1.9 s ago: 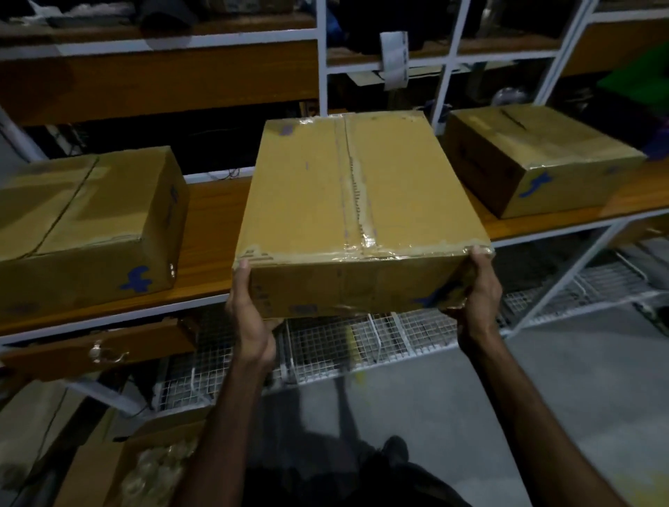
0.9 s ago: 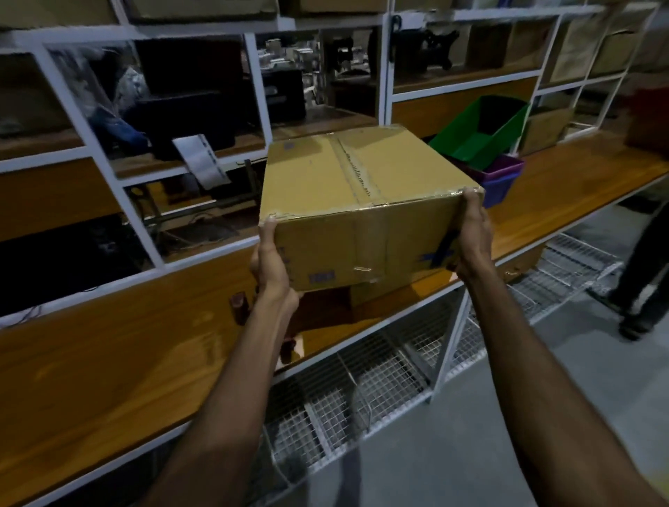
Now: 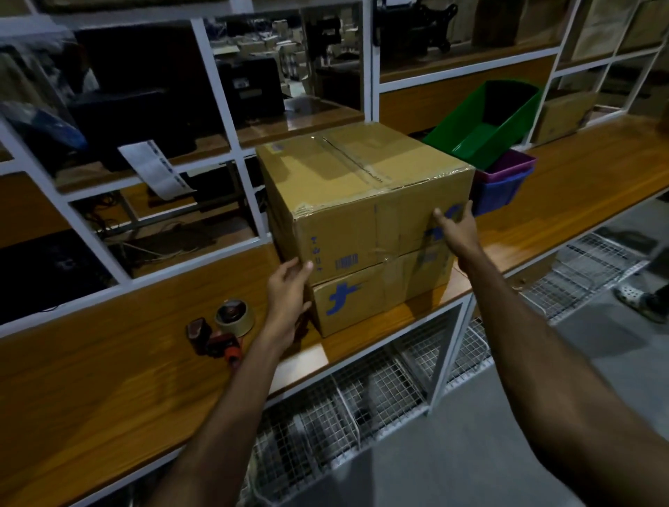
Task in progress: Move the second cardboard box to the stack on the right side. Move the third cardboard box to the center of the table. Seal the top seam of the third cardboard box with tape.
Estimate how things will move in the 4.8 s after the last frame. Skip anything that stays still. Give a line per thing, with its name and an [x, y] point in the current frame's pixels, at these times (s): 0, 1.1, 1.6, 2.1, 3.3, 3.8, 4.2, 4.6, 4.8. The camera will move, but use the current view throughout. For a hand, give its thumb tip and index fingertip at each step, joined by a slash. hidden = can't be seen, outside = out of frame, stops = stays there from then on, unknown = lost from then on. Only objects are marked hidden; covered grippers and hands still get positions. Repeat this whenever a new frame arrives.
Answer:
cardboard box with shiny taped seams: [364, 199] hidden hidden hidden [318, 199] stops
cardboard box with a dark flap gap: outside outside outside outside outside [2, 409] [2, 408] outside outside
red and black tape dispenser: [222, 332] [222, 332] [222, 332] [222, 332] [222, 332] [220, 333] [231, 328] [203, 280] [154, 254]
left hand: [310, 263]/[301, 257] outside outside outside outside outside [30, 396]/[27, 368] [49, 345]/[60, 335] [19, 300]/[40, 310]
right hand: [435, 208]/[468, 202] outside outside outside [52, 435]/[95, 399] [192, 362]/[206, 343] [215, 355]/[213, 348] [172, 305]/[179, 290] [113, 291]/[120, 275]

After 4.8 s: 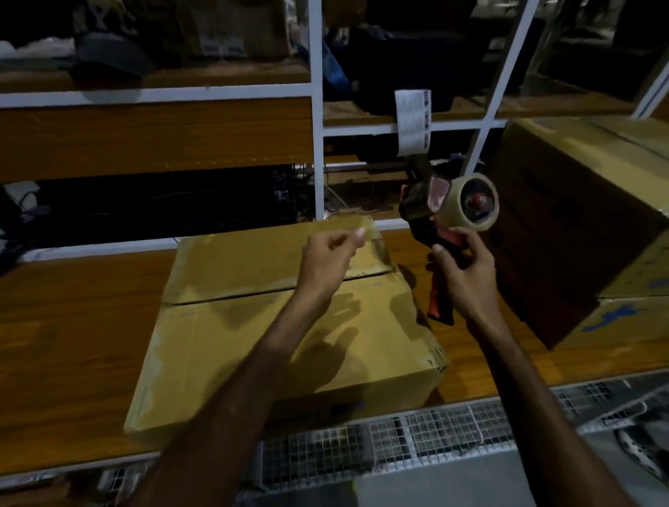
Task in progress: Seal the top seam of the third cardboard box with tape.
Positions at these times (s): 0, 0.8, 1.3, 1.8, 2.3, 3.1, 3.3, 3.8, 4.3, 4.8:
cardboard box with a dark flap gap: [287, 324] [287, 324] [287, 324] [287, 324] [287, 324] [287, 324] [287, 324] [298, 319] [311, 315] [315, 320]
red and black tape dispenser: [447, 214] [320, 207] [255, 203] [193, 221] [211, 225] [238, 250] [234, 256] [228, 264] [239, 265] [349, 253]
left hand: [360, 229]/[365, 243] [272, 243]/[291, 261] [200, 247]/[239, 264] [171, 285]/[167, 284] [116, 319]/[127, 316] [178, 326]/[171, 340] [174, 346]/[169, 347] [180, 309]/[169, 291] [176, 318]/[172, 290] [196, 319]/[176, 283]
right hand: [437, 245]/[445, 230] [331, 254]/[334, 232] [288, 248]/[285, 223] [246, 262]/[237, 239] [269, 258]/[249, 237] [286, 275]/[274, 254] [284, 276]/[273, 258] [281, 279]/[263, 264] [278, 279]/[259, 262] [375, 269]/[361, 250]

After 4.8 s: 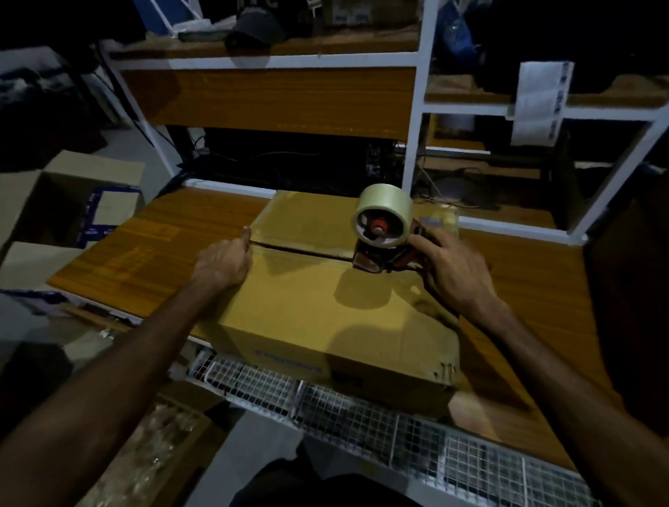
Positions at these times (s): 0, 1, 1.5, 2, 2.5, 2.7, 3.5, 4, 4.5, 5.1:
cardboard box with a dark flap gap: [340, 287] [347, 287] [339, 278] [333, 262] [331, 255] [328, 255] [326, 256] [325, 257] [319, 257] [327, 256]
red and black tape dispenser: [385, 232] [515, 269] [518, 275] [515, 284] [508, 287] [474, 293] [480, 291] [453, 276] [520, 317] [520, 312]
left hand: [252, 254]/[247, 221] [330, 271]/[330, 254] [466, 316]/[446, 263] [425, 302]/[420, 255] [407, 297]/[409, 252] [407, 298]/[409, 252] [405, 296]/[409, 253] [405, 298]/[410, 255] [401, 299]/[405, 252] [400, 301]/[410, 256]
right hand: [418, 260]/[408, 235] [529, 308]/[521, 291] [521, 304]/[515, 289] [539, 335]/[537, 308] [542, 340]/[538, 299] [516, 335]/[507, 302] [513, 341]/[514, 315] [473, 330]/[480, 304] [519, 356]/[530, 340] [513, 335]/[525, 331]

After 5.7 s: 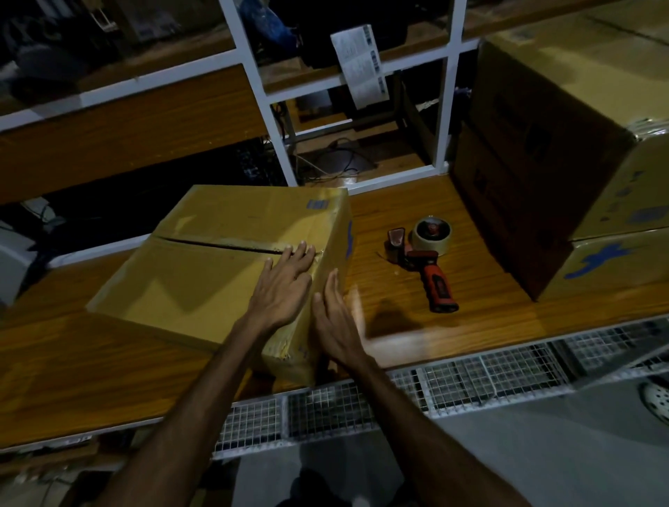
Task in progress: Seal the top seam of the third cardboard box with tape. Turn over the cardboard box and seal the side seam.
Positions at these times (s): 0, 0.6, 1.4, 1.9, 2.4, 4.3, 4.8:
cardboard box with a dark flap gap: [238, 274] [236, 273] [250, 275] [241, 275] [225, 284] [222, 270] [222, 270]
red and black tape dispenser: [423, 253] [423, 253] [423, 253] [423, 253] [423, 253] [416, 250] [384, 223]
left hand: [304, 270]/[309, 244] [318, 270]/[329, 253] [164, 230]/[158, 246] [240, 289]/[228, 258] [256, 355]/[251, 302] [326, 268]/[328, 253] [335, 217]/[338, 252]
right hand: [314, 289]/[335, 271] [308, 239]/[308, 231] [279, 260]/[306, 235] [303, 213]/[314, 208] [311, 222]/[325, 216] [416, 271]/[413, 265] [377, 256]/[378, 242]

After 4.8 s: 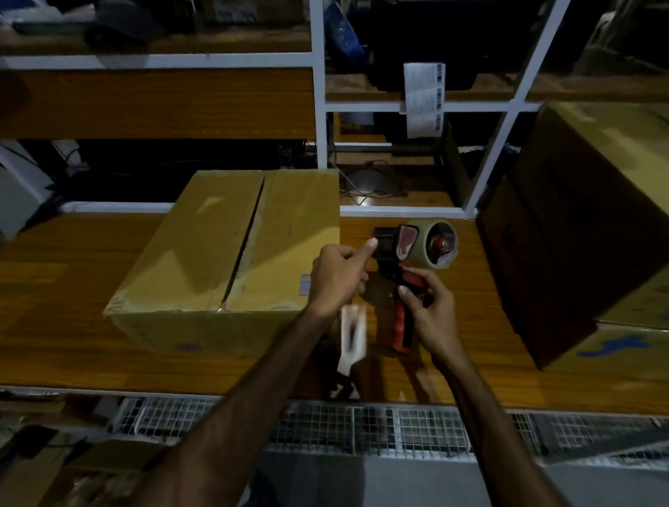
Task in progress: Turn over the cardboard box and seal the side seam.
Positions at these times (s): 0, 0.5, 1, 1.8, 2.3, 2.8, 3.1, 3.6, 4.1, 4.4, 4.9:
red and black tape dispenser: [415, 256] [421, 240] [367, 208] [165, 242] [173, 249] [180, 262] [175, 262] [170, 264] [325, 266] [338, 265] [345, 263]
left hand: [372, 239]/[365, 273] [355, 266]/[368, 273] [297, 248]/[293, 261] [52, 305]/[54, 310] [91, 314]/[86, 322] [133, 322]/[125, 335] [121, 331]/[110, 308] [134, 318]/[137, 299] [129, 319]/[134, 299] [163, 323]/[169, 302] [275, 317]/[278, 301]
right hand: [400, 286]/[404, 273] [401, 271]/[408, 253] [355, 258]/[356, 232] [197, 285]/[185, 263] [213, 290]/[193, 267] [219, 300]/[201, 278] [214, 298]/[200, 280] [201, 296]/[201, 276] [342, 301]/[337, 284] [356, 301]/[353, 283] [370, 302]/[361, 281]

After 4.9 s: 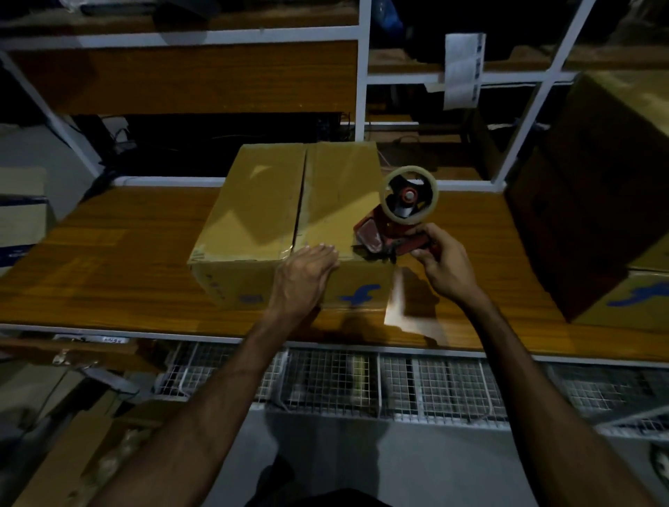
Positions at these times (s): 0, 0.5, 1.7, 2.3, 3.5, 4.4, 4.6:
red and black tape dispenser: [397, 214] [458, 240] [458, 264] stops
left hand: [331, 265]/[333, 251] [328, 266]/[331, 251] [329, 267]/[330, 250] [329, 273]/[330, 251] [325, 271]/[329, 249] [324, 297]/[329, 259] [328, 305]/[337, 268]
right hand: [417, 252]/[410, 233] [484, 274]/[476, 257] [463, 285]/[459, 272] [384, 281]/[407, 251] [380, 239]/[379, 243] [382, 273]/[381, 253] [384, 274]/[380, 251]

